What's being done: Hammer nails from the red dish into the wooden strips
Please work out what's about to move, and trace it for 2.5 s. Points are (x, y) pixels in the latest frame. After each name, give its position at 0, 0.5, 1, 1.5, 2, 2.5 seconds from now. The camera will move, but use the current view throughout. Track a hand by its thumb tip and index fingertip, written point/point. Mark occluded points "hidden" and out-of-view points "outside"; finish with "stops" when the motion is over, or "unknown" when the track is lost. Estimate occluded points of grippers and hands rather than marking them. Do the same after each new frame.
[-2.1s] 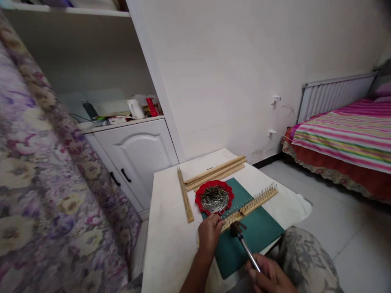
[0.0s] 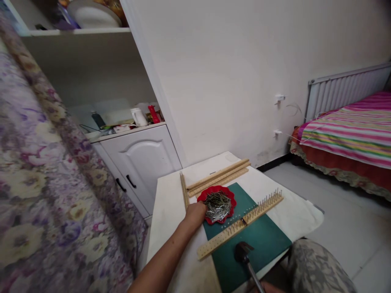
small steel nail: hidden hidden (210, 238) (221, 234) (224, 232) (225, 234)
left hand: (202, 211)/(205, 213) (203, 212)/(205, 215) (209, 237)/(212, 242) (219, 239)/(223, 243) (221, 236)/(225, 240) (225, 236)/(226, 240)

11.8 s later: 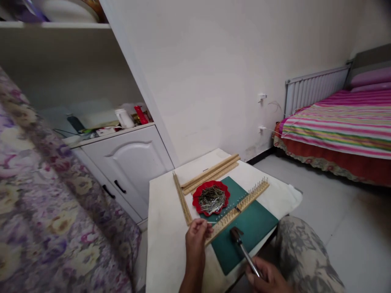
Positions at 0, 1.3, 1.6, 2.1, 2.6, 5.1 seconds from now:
claw hammer with metal shaft: (243, 249) (248, 250) (247, 251) (247, 252) (235, 236) hidden
small steel nail: (210, 223) (218, 226) (219, 225) (220, 225) (221, 224) hidden
left hand: (208, 222)/(207, 223) (218, 228)/(220, 230) (219, 225)/(222, 228) (219, 226)/(223, 230) (220, 226)/(223, 230) (202, 208)/(204, 212)
right hand: (249, 276)/(252, 279) (248, 270)/(252, 279) (248, 271)/(252, 282) (247, 273)/(252, 282) (238, 246)/(238, 257) unknown

